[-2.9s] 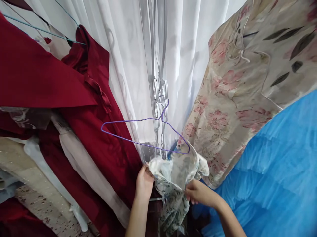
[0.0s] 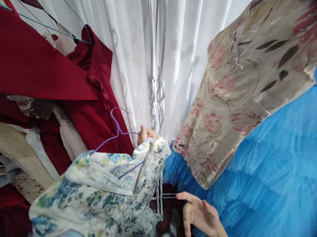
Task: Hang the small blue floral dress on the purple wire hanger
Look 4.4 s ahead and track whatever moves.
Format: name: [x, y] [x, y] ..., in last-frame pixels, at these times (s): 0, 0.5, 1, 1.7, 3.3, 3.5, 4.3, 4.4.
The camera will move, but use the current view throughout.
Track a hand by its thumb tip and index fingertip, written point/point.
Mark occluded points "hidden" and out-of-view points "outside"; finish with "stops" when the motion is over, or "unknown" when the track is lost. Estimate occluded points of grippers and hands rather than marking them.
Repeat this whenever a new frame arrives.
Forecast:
small blue floral dress: hidden hidden [157, 170] [148, 172] [157, 161] [164, 175] [199, 185] [199, 175]
right hand: [203, 199]/[175, 198] [199, 201]/[178, 199] [168, 174]/[168, 181] [160, 174]/[160, 184] [157, 164]/[160, 170] [167, 178]/[170, 184] [209, 151]/[214, 152] [208, 138]/[210, 139]

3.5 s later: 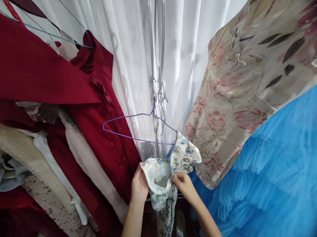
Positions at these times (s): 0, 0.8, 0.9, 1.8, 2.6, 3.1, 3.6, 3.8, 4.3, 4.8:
small blue floral dress: [168, 174] [204, 184] [203, 174] [163, 164] [160, 188] [168, 187] [165, 173] [157, 166] [152, 167] [154, 167]
purple wire hanger: [150, 122] [150, 122] [150, 122] [150, 122] [126, 149] [146, 134] [164, 120] stops
left hand: [146, 165]/[148, 167] [175, 195]/[167, 198] [171, 187]/[163, 192] [132, 128]/[133, 115] [123, 127]/[129, 138] unknown
right hand: [171, 177]/[174, 183] [213, 149]/[219, 151] [211, 136]/[214, 137] [189, 127]/[181, 125] [184, 141]/[172, 145] [223, 139]/[217, 145] [208, 138]/[205, 135] [181, 160]/[180, 159] [162, 170]/[161, 175] [162, 166]/[164, 168]

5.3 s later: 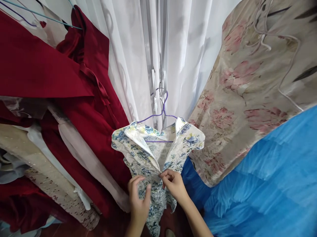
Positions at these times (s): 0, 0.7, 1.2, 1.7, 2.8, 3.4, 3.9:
small blue floral dress: [156, 165] [159, 153] [158, 164] [160, 155] [175, 194] [199, 201] [171, 167]
left hand: [148, 184]/[143, 178] [165, 179]/[166, 182] [162, 131]/[165, 131] [113, 135]/[114, 140] [181, 173]/[182, 179] [185, 201]/[182, 201] [143, 161]/[139, 165]
right hand: [161, 175]/[161, 179] [163, 126]/[163, 132] [165, 134]/[167, 140] [163, 161]/[166, 166] [183, 188]/[189, 199] [209, 173]/[210, 178] [190, 127]/[186, 123]

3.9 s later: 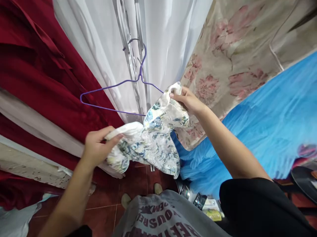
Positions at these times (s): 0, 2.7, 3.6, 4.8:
small blue floral dress: [151, 138] [138, 141] [142, 133] [142, 125]
left hand: [120, 135]/[117, 139] [114, 161]/[128, 153] [148, 154]/[149, 157] [137, 153]/[138, 154]
right hand: [171, 96]/[168, 92] [147, 150]/[147, 152] [148, 130]/[147, 136] [143, 130]/[145, 132]

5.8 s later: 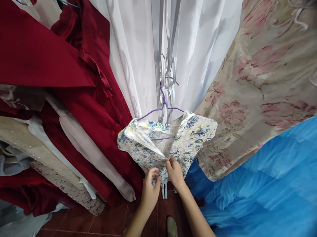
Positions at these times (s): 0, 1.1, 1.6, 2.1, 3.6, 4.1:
small blue floral dress: [166, 148] [163, 153] [157, 149] [163, 152] [196, 198] [202, 174]
left hand: [159, 175]/[159, 170] [163, 176]/[164, 180] [161, 163]/[163, 161] [160, 124]/[161, 126] [192, 199]/[194, 189] [170, 178]/[165, 185]
right hand: [167, 159]/[166, 162] [166, 159]/[168, 166] [165, 127]/[166, 132] [164, 131]/[168, 136] [207, 177]/[208, 178] [207, 114]/[207, 117]

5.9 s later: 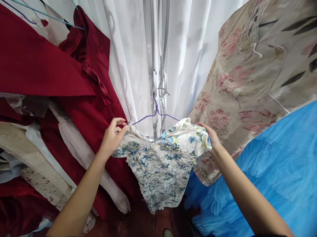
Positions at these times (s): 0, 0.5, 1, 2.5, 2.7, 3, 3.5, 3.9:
small blue floral dress: [162, 165] [162, 160] [144, 210] [150, 174] [148, 173] [147, 165] [160, 160] [169, 164]
purple wire hanger: [157, 117] [144, 118] [127, 154] [162, 120] stops
left hand: [127, 128]/[125, 123] [129, 130]/[128, 136] [133, 137]/[138, 150] unknown

